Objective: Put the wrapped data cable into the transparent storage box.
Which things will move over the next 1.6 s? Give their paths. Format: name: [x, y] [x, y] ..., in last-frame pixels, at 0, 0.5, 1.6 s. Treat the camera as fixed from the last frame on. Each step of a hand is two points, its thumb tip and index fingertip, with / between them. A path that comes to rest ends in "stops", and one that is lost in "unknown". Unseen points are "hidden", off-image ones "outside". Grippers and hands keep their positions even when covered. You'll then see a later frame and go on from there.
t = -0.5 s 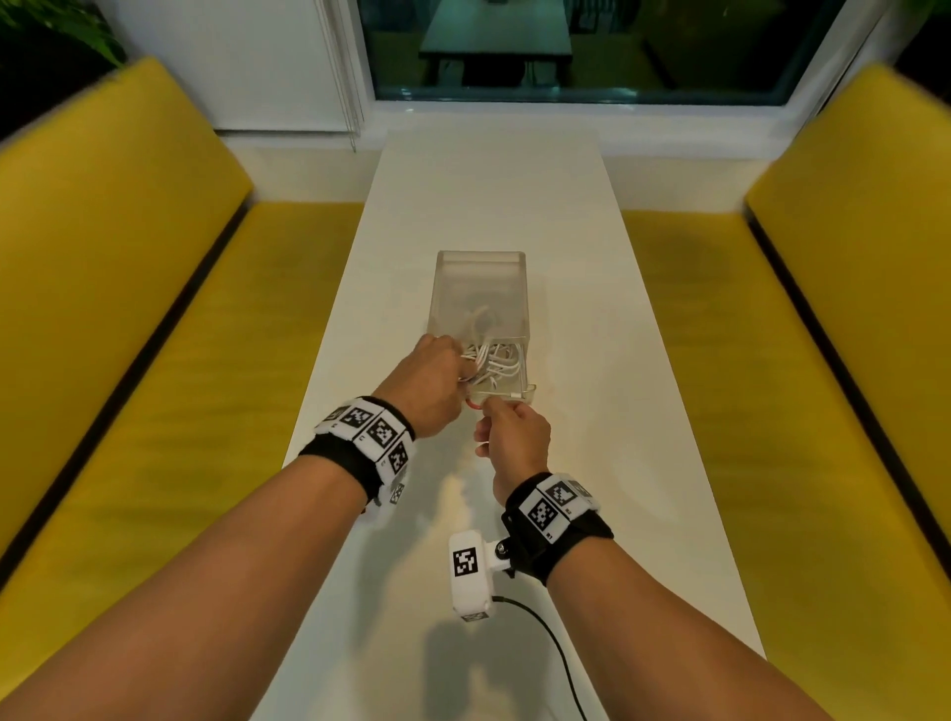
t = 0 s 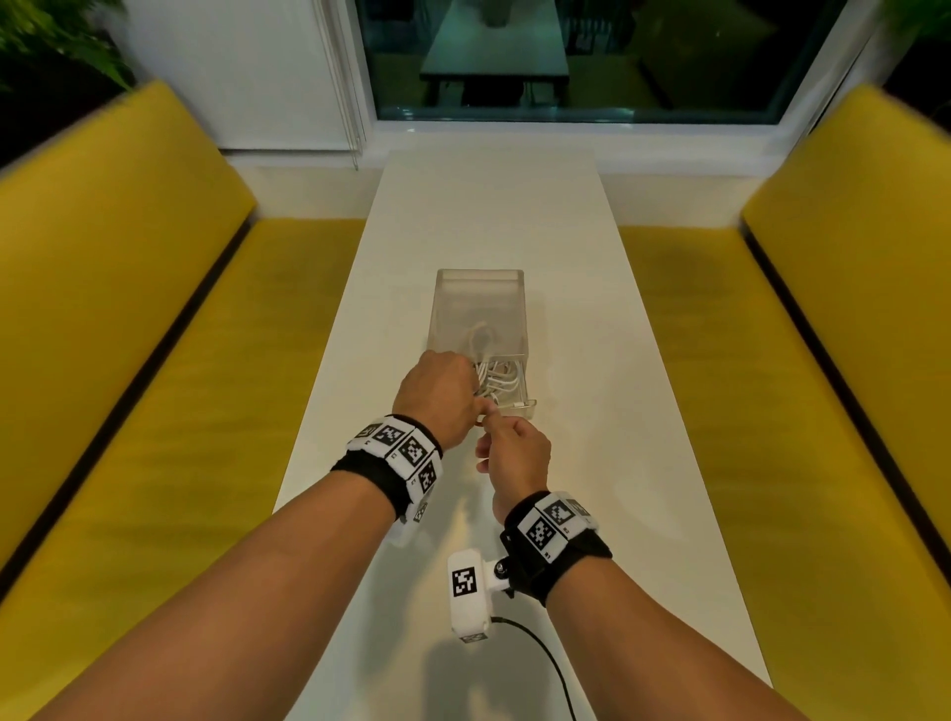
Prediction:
left hand: [496, 404]/[463, 415] [468, 387]/[469, 376] [457, 387]/[455, 397]

